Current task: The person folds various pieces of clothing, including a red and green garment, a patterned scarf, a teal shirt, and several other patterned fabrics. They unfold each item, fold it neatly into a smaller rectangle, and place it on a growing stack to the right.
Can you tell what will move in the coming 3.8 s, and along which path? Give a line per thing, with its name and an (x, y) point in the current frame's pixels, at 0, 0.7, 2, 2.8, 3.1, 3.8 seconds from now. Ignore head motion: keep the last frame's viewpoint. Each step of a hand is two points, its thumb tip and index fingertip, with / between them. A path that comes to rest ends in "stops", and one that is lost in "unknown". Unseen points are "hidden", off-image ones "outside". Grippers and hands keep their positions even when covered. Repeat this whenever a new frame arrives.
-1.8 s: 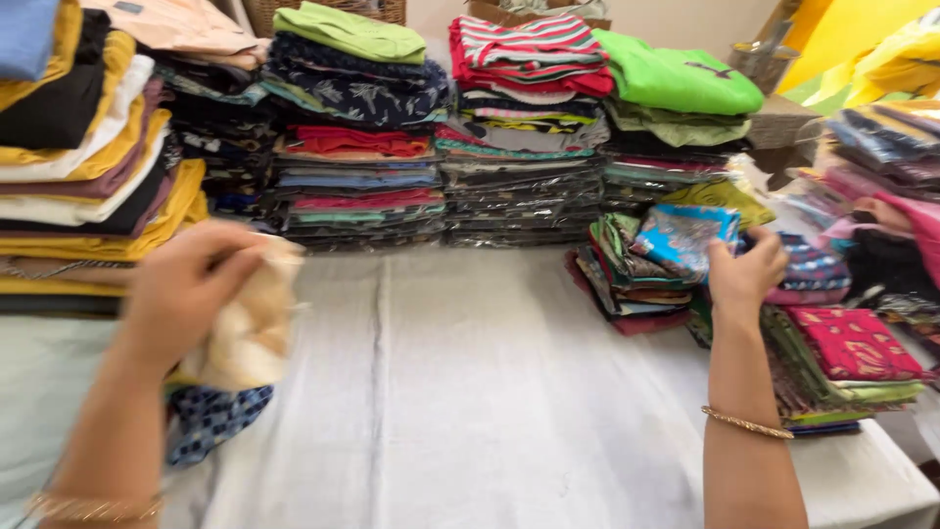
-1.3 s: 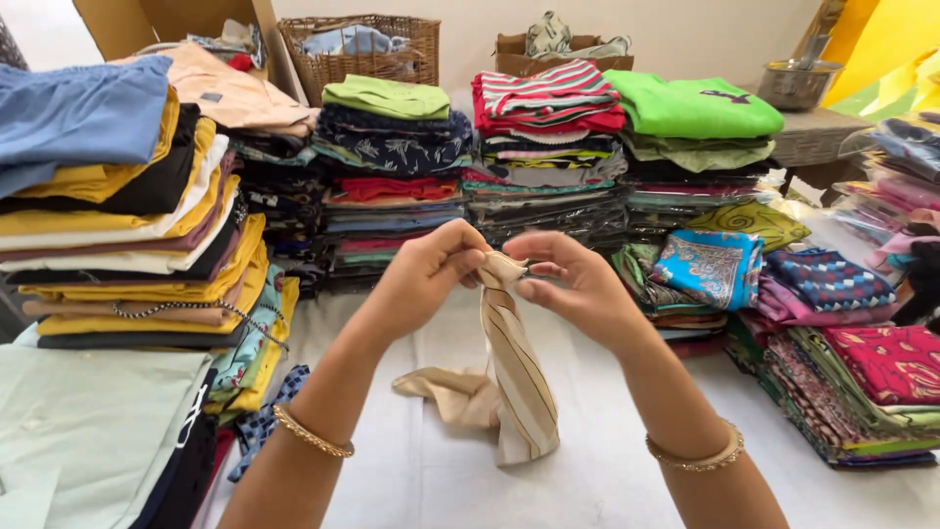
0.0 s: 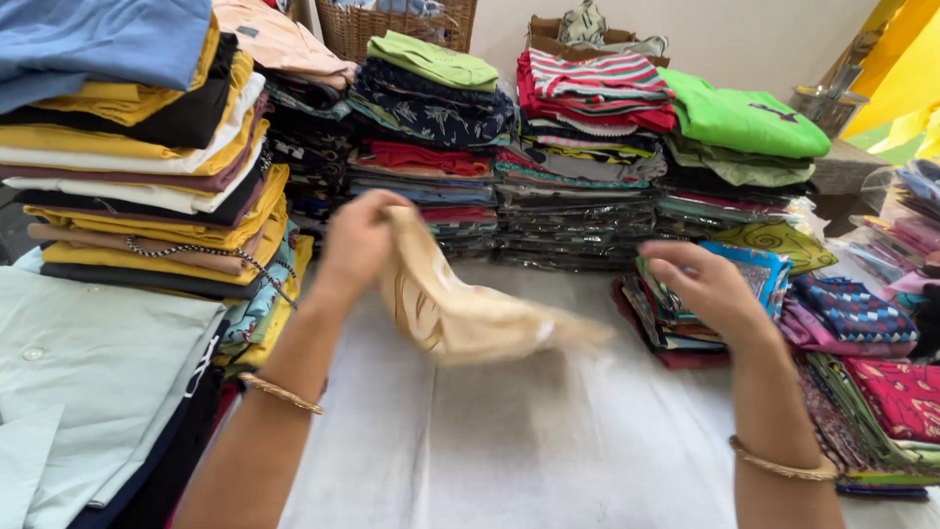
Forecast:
beige and white swirl scarf: (463, 312) (508, 267) (501, 442) (481, 294) (474, 266) (472, 395)
left hand: (405, 222)/(417, 213) (379, 171)/(387, 163) (364, 369)/(357, 359) (312, 206)/(318, 198) (271, 255)/(282, 245) (349, 337)/(342, 331)
right hand: (649, 264)/(642, 247) (679, 190)/(670, 174) (626, 373)/(630, 369) (674, 234)/(669, 224) (701, 284)/(690, 272) (644, 357)/(638, 348)

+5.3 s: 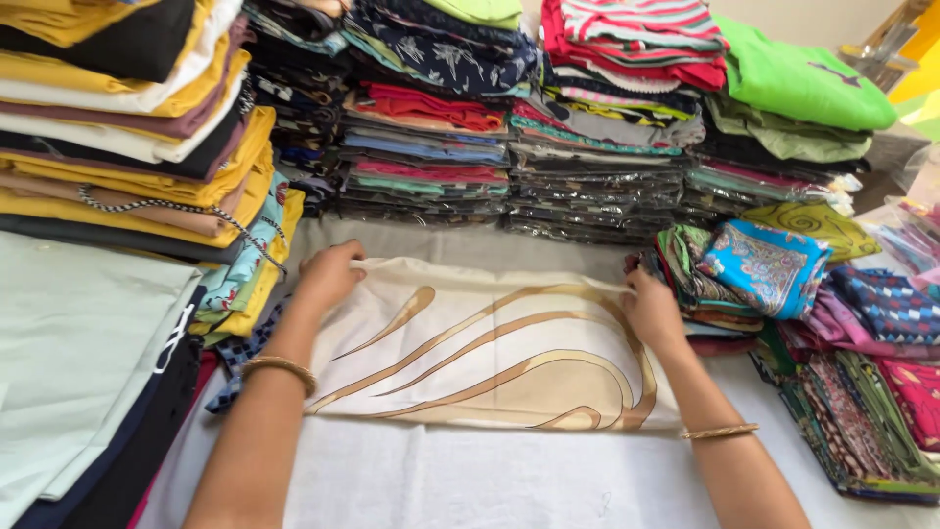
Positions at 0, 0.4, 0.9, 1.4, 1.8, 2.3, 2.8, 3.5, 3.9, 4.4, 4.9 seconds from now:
beige and white swirl scarf: (492, 350) (487, 344) (490, 336) (491, 340) (486, 323) (486, 313) (483, 308) (517, 337) (517, 327) (494, 343) (432, 345)
left hand: (360, 273)/(360, 256) (465, 324)/(452, 286) (351, 422)/(371, 364) (300, 315)/(313, 312) (343, 269)/(359, 259) (454, 326)/(443, 286) (357, 332)/(361, 324) (427, 379)/(436, 338) (346, 289)/(359, 283) (361, 296)/(359, 277) (353, 274)/(360, 276)
right hand: (624, 295)/(627, 280) (533, 325)/(539, 294) (661, 434)/(637, 388) (683, 350)/(681, 339) (637, 302)/(634, 295) (547, 327)/(552, 296) (633, 361)/(627, 346) (694, 303)/(689, 297) (702, 298)/(692, 293) (649, 340)/(661, 334) (460, 290)/(463, 284)

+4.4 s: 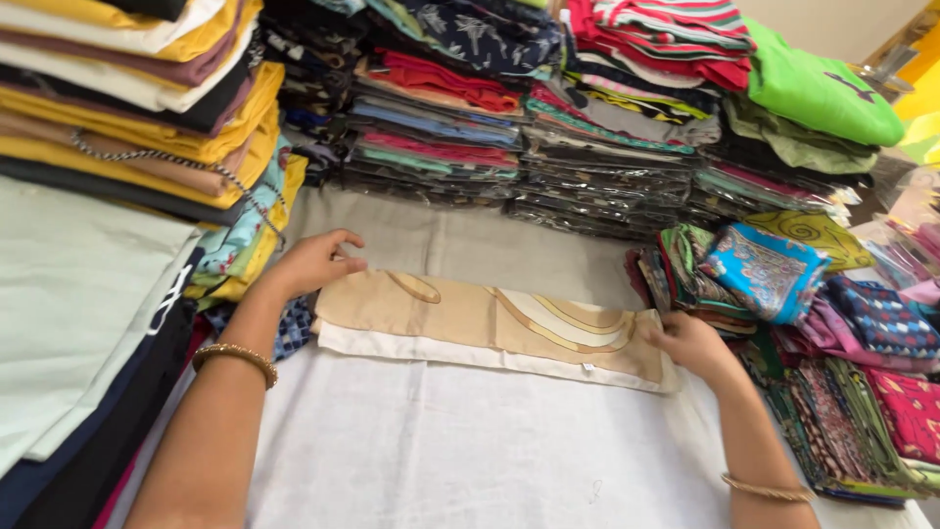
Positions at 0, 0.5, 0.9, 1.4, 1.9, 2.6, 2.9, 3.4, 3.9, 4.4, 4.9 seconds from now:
turquoise paisley scarf: (765, 272) (765, 272) (765, 272) (765, 272) (765, 272) (765, 272) (765, 272) (765, 272) (756, 231) (711, 245) (702, 238)
beige and white swirl scarf: (495, 326) (434, 323) (409, 325) (439, 323) (529, 333) (512, 327) stops
left hand: (363, 268)/(360, 249) (356, 245)/(362, 248) (361, 249)/(367, 249) (385, 279)/(387, 251) (443, 304)/(451, 279) (495, 356)/(501, 312) (499, 372)/(508, 323) (492, 367)/(502, 329) stops
right hand: (646, 335)/(658, 330) (467, 270)/(469, 264) (421, 261)/(422, 264) (514, 306)/(523, 304) (573, 294)/(574, 288) (551, 303)/(559, 308) (525, 307)/(535, 303) (679, 270)/(679, 254) (776, 239)/(780, 222) (731, 286)/(720, 261) (699, 278)/(708, 248)

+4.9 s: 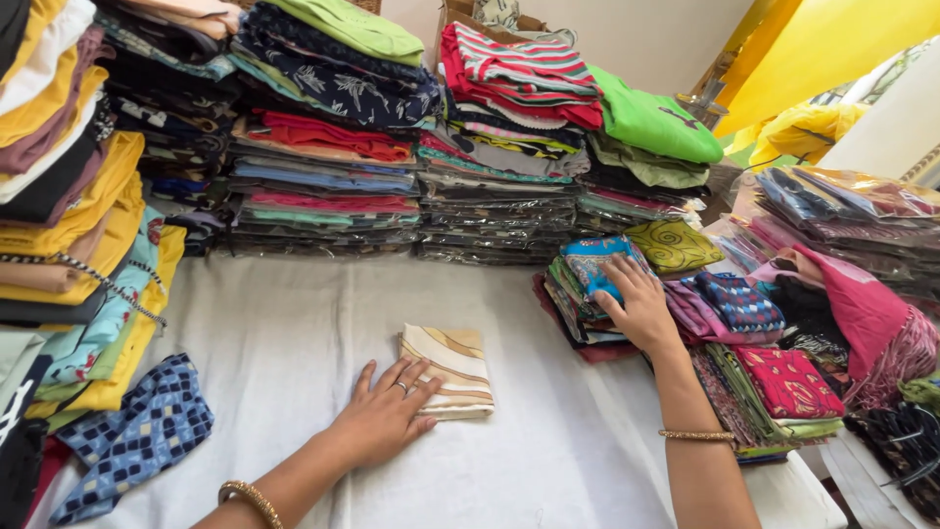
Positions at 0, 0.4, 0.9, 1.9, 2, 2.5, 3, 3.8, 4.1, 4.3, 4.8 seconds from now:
turquoise paisley scarf: (599, 266) (606, 284) (606, 284) hidden hidden hidden hidden hidden hidden hidden hidden
beige and white swirl scarf: (448, 372) (451, 370) (565, 249) (628, 258) stops
blue checkered scarf with navy border: (137, 436) (137, 436) (137, 436) (196, 394) (195, 403) (413, 378) (432, 309) (368, 377) (394, 360) (449, 343) (456, 325)
left hand: (433, 419)/(438, 377) (435, 419)/(441, 376) (397, 364)/(389, 326) (167, 382)/(171, 378) (175, 390)/(176, 383) (425, 271)/(414, 267) (281, 176)/(265, 177) (393, 387)/(405, 359) (429, 332)/(429, 320) (414, 329)/(416, 311) (258, 286)/(272, 262)
right hand: (603, 295)/(605, 267) (469, 346)/(489, 340) (605, 242)/(615, 234) unknown

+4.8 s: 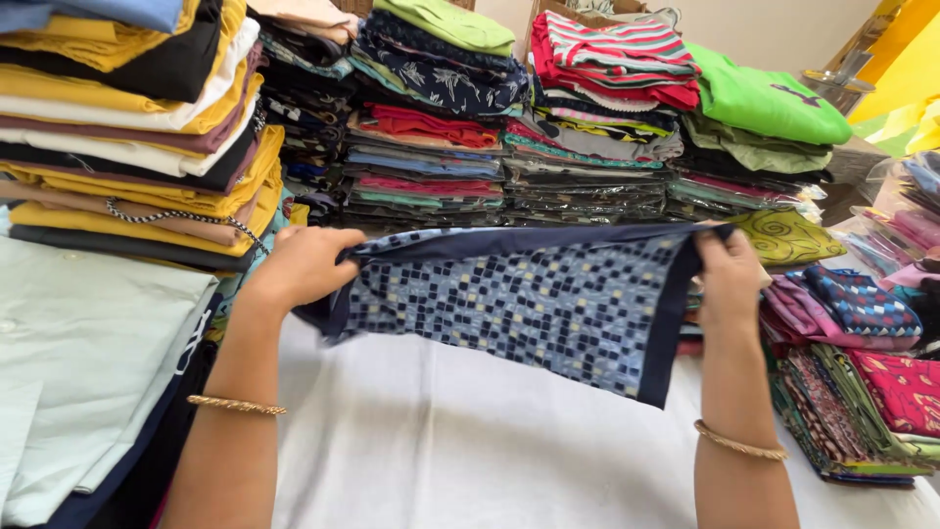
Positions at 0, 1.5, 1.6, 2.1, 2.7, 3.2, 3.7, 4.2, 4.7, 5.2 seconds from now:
blue checkered scarf with navy border: (514, 304) (430, 329) (431, 328) (435, 323) (492, 305) (531, 299) (492, 322) (485, 324) (474, 371) (472, 357)
left hand: (351, 262)/(363, 242) (586, 341)/(593, 340) (586, 338)/(593, 339) (599, 356)/(606, 334) (433, 286)/(448, 279) (322, 249)/(329, 238) (305, 215)/(302, 209) (278, 334)/(270, 323) (286, 360)/(283, 355) (306, 317)/(312, 307)
right hand: (708, 228)/(704, 226) (601, 342)/(604, 327) (601, 342)/(606, 329) (628, 332)/(634, 326) (686, 306)/(692, 304) (755, 300)/(762, 298) (706, 258)/(711, 239) (715, 363)/(706, 357) (675, 383)/(667, 378) (625, 338)/(626, 320)

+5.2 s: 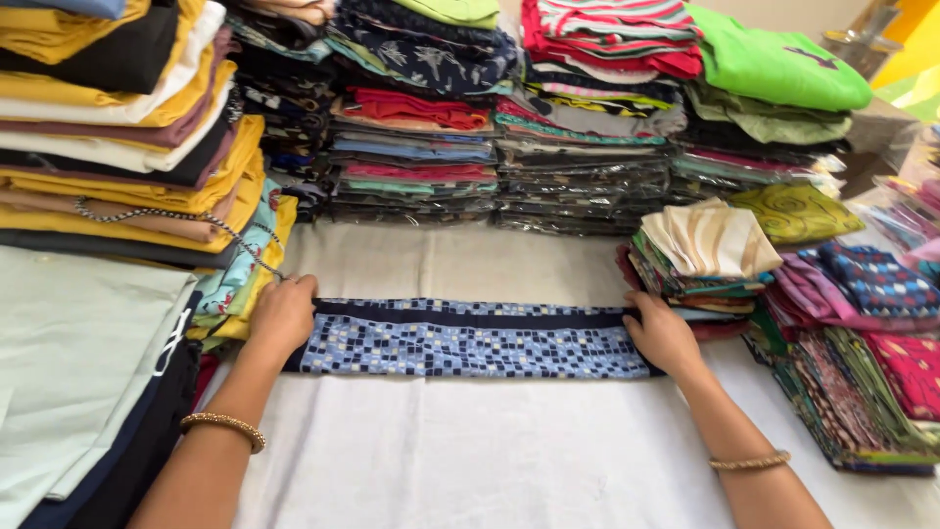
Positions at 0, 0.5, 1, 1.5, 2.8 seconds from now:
blue checkered scarf with navy border: (473, 339) (475, 331) (480, 320) (476, 337) (399, 341)
left hand: (305, 302)/(310, 292) (308, 281)/(308, 276) (298, 272)/(298, 272) (319, 294)/(308, 286) (331, 309)/(321, 285)
right hand: (629, 319)/(630, 300) (642, 307)/(640, 303) (655, 296)/(662, 295) (637, 328)/(644, 325) (476, 336)/(490, 325)

